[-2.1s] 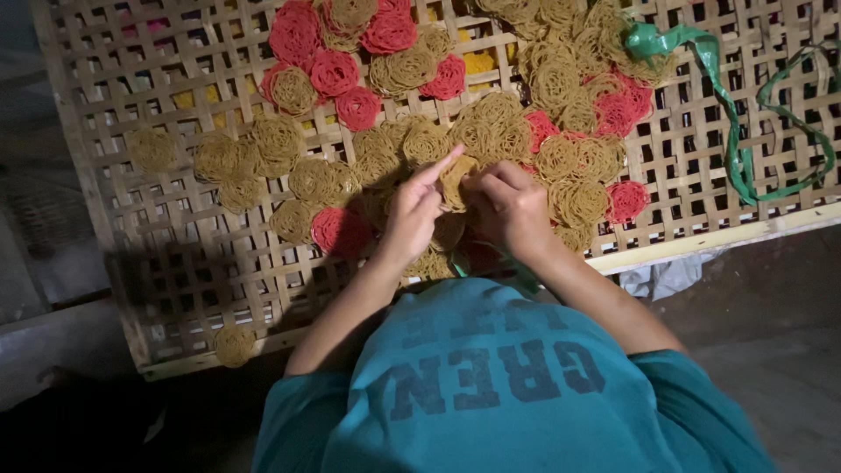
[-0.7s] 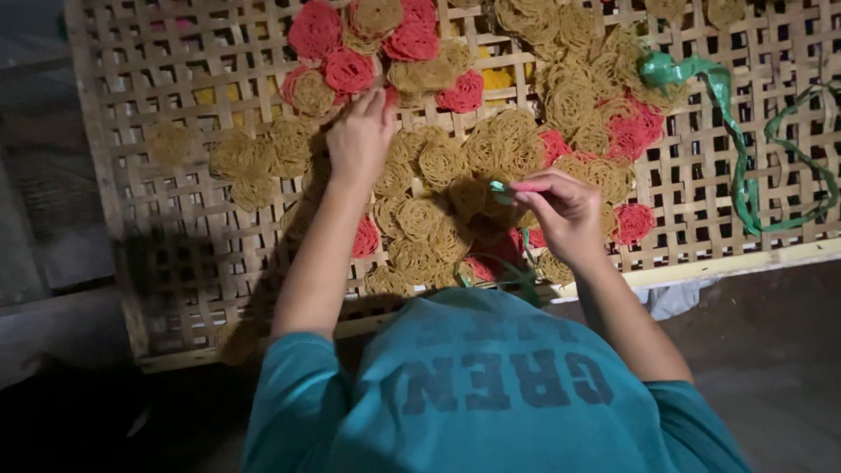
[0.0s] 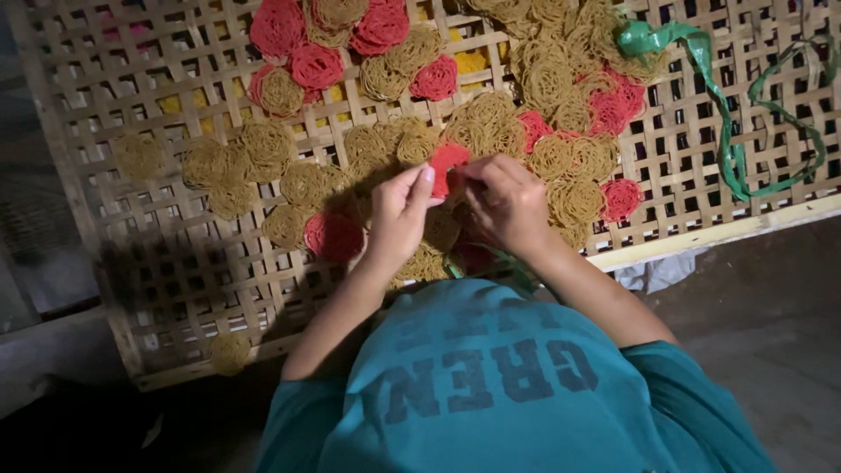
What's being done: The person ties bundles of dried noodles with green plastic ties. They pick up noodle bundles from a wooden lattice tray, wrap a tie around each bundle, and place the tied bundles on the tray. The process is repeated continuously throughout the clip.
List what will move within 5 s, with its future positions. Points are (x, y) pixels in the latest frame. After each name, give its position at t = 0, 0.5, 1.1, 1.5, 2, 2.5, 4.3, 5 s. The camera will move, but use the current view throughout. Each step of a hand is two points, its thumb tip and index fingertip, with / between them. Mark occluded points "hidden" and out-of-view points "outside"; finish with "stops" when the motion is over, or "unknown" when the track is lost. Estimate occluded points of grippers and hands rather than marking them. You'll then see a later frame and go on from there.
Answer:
green plastic tie strung with noodle discs: (484, 243) (480, 238) (480, 217) (472, 219) (480, 233) (476, 226) (769, 30) (642, 43)
red dried noodle disc: (448, 168) (469, 185) (464, 203) hidden hidden hidden hidden hidden
red dried noodle disc: (317, 64) (317, 64) (312, 90) (404, 143) (457, 160) (466, 189) hidden hidden
left hand: (428, 175)/(441, 168) (442, 171)/(453, 164) (314, 109)/(322, 69) (384, 140)/(393, 126) (435, 169)/(441, 152) (455, 159)/(469, 149) (774, 129)/(756, 127) (419, 83)/(401, 57)
right hand: (467, 185)/(464, 170) (493, 193)/(486, 167) (497, 175)/(494, 174) (465, 173)/(463, 164) (458, 180)/(458, 165) (500, 174)/(491, 148) outside (541, 38)/(543, 38)

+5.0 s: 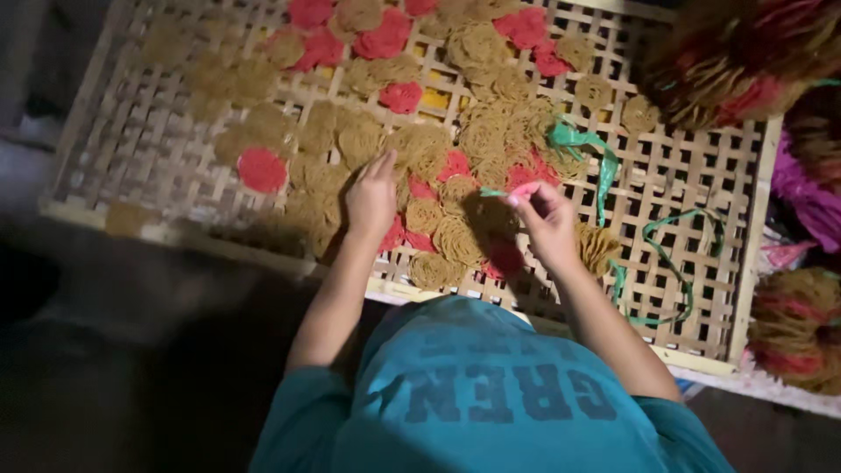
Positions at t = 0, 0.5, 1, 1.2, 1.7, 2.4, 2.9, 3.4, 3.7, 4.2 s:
green plastic tie strung with noodle discs: (589, 247) (598, 224) (603, 223) (602, 223) (572, 226) (554, 232) (592, 231) stops
tan dried noodle disc: hidden (497, 198) (506, 199) (513, 200) (536, 194) hidden hidden hidden hidden hidden
tan dried noodle disc: hidden hidden hidden hidden hidden hidden (475, 178) (504, 189) (510, 193) (518, 197)
left hand: (398, 175)/(392, 145) (466, 202)/(487, 192) (476, 210)/(487, 198) (485, 215)/(502, 205) (528, 184)/(535, 175) (463, 174)/(460, 131) (452, 170)/(464, 165) (486, 190)/(498, 182) (496, 198)/(505, 186) (505, 206)/(511, 189)
right hand: (513, 197)/(514, 198) (521, 206)/(528, 201) (520, 210)/(526, 203) (519, 210)/(526, 204) (554, 209)/(556, 199) (569, 225)/(566, 225) (524, 208)/(524, 197) stops

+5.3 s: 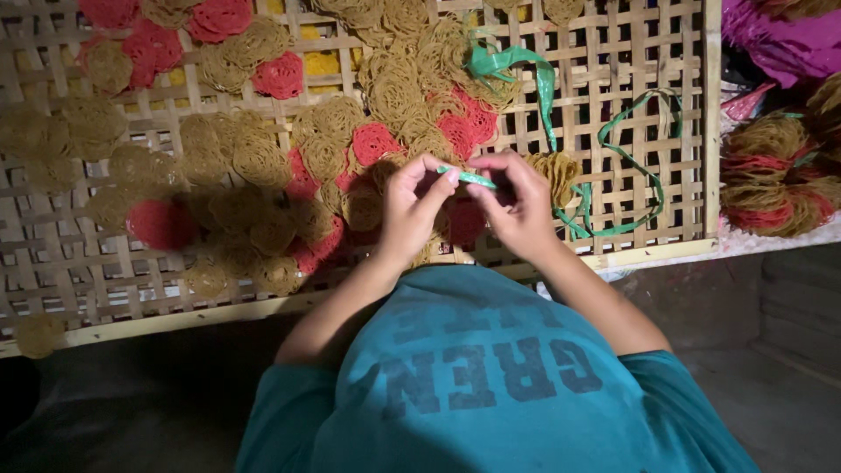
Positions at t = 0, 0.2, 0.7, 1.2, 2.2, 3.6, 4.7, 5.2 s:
tan dried noodle disc: hidden hidden (403, 172) (446, 179) (454, 175) (454, 171) (459, 165) (461, 163)
left hand: (455, 176)/(457, 182) (454, 186)/(455, 194) (409, 190)/(389, 158) (422, 178)/(435, 156) (448, 184)/(448, 151) (435, 179)/(450, 164) (450, 177)/(459, 163) (457, 180)/(460, 168)
right hand: (473, 185)/(476, 168) (472, 191)/(470, 177) (490, 186)/(492, 180) (464, 193)/(467, 185) (463, 194)/(470, 188) (476, 183)/(479, 176) (475, 184)/(474, 171) (477, 186)/(472, 169)

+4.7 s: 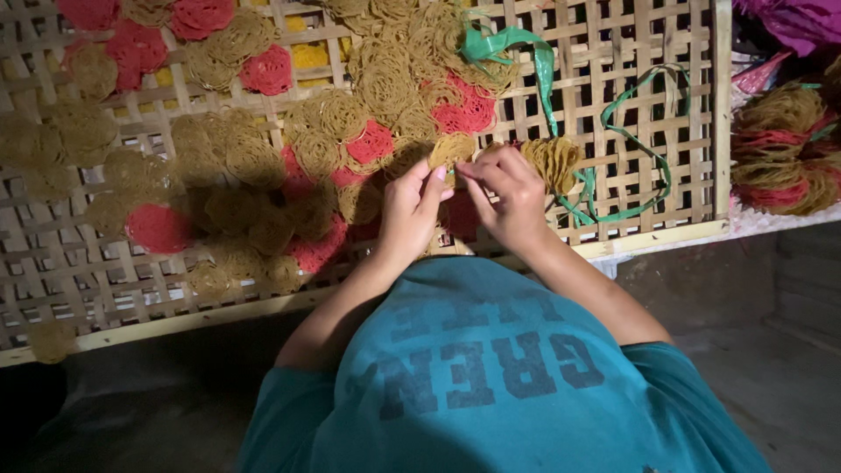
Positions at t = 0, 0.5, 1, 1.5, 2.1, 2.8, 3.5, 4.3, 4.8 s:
green plastic tie strung with noodle discs: (547, 163) (547, 163) (547, 163) (520, 172) (544, 169) (539, 171) (555, 166) (547, 167) (547, 165)
tan dried noodle disc: (451, 158) (452, 156) (457, 159) (485, 161) (485, 176) hidden hidden hidden hidden
knotted green plastic strip: (543, 54) (543, 54) (543, 54) (543, 54) (543, 54) (543, 54) (529, 66) (543, 60) (543, 60)
left hand: (442, 171)/(451, 156) (449, 174)/(452, 160) (446, 186)/(453, 157) (456, 156)/(463, 150) (464, 156)/(463, 146) (393, 156)/(406, 140) (441, 109)/(434, 80) (425, 154)/(422, 132) (434, 168)/(438, 142)
right hand: (467, 177)/(465, 163) (470, 178)/(463, 162) (468, 176)/(468, 168) (499, 161)/(491, 146) (473, 165)/(478, 151) (463, 178)/(461, 170) (489, 162)/(488, 155) (455, 162)/(459, 154) (456, 166)/(461, 158)

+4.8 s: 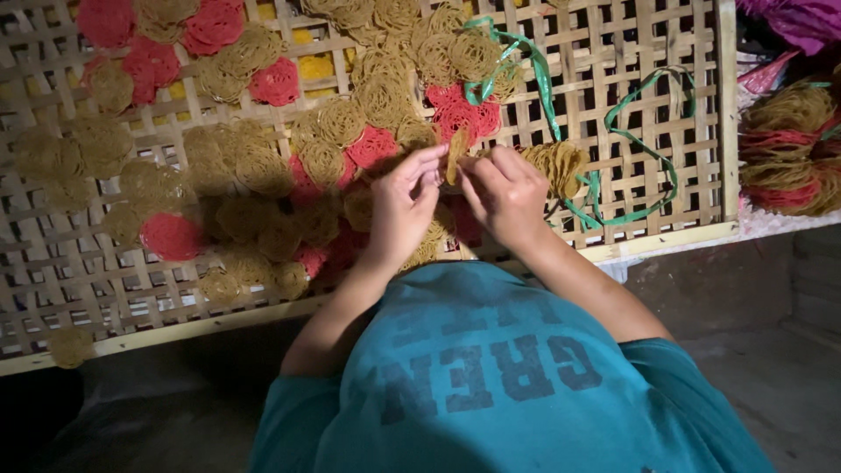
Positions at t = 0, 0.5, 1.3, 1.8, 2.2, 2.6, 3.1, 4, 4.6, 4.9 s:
green plastic tie strung with noodle discs: (552, 169) (522, 185) (552, 172) (566, 180) (567, 180) (565, 179) (563, 180) (548, 197) (561, 180) (561, 185)
tan dried noodle disc: (456, 155) (487, 171) hidden hidden hidden hidden hidden hidden hidden hidden
tan dried noodle disc: hidden hidden hidden hidden (457, 127) (467, 143) (472, 170) hidden hidden hidden
tan dried noodle disc: hidden hidden hidden hidden hidden hidden hidden hidden (434, 104) (438, 141)
left hand: (439, 175)/(443, 149) (468, 147)/(461, 144) (471, 183)/(461, 173) (449, 77)/(461, 47) (430, 134)/(449, 126) (451, 164)/(455, 140) (458, 163)/(462, 157) (408, 74)/(437, 34) (409, 112)/(424, 113) (423, 151)/(434, 148)
right hand: (461, 172)/(465, 165) (509, 166)/(495, 153) (489, 193)/(492, 187) (500, 169)/(505, 166) (489, 153)/(492, 147) (479, 157)/(484, 150) (477, 172)/(484, 154) (493, 163)/(490, 155) (468, 153)/(467, 147) (462, 151)/(464, 142)

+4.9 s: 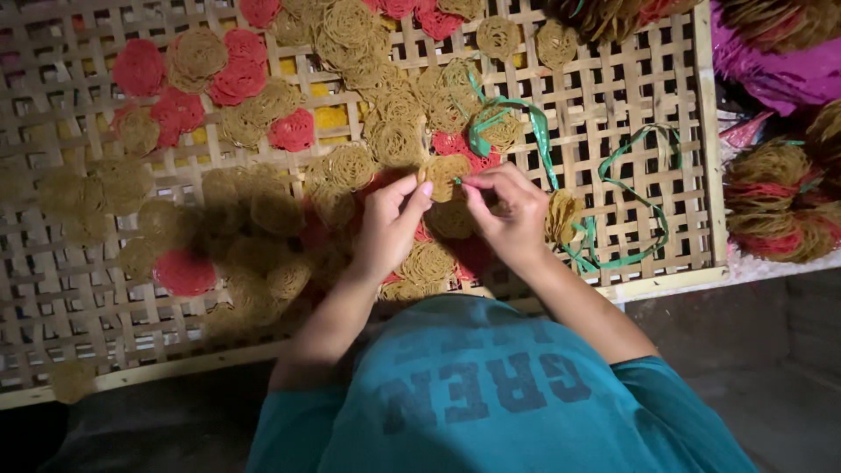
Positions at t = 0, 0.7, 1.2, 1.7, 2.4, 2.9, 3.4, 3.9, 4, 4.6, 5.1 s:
green plastic tie strung with noodle discs: (557, 217) (558, 217) (556, 216) (557, 215) (541, 213) (532, 226) (551, 217) (553, 214) (554, 213) (554, 211) (531, 214)
tan dried noodle disc: (444, 176) (456, 182) (457, 204) (474, 220) hidden hidden hidden hidden hidden hidden hidden
tan dried noodle disc: hidden hidden hidden hidden hidden hidden (427, 167) (442, 178) (445, 181) (448, 190) (487, 209)
left hand: (431, 185)/(440, 183) (440, 200)/(445, 175) (448, 196)/(453, 187) (462, 208)/(460, 202) (470, 194)/(472, 191) (361, 86)/(360, 63) (406, 173)/(421, 164) (429, 187)/(434, 159) (432, 193)/(437, 160) (442, 181)/(443, 174) (465, 191)/(469, 185)
right hand: (467, 186)/(468, 178) (467, 188)/(469, 180) (467, 195)/(468, 173) (479, 211)/(485, 194) (496, 207)/(496, 197) (497, 206)/(493, 199) (455, 181)/(461, 177) (456, 180)/(461, 176) (456, 181)/(462, 176) (460, 187)/(465, 169) (500, 216)/(496, 189)

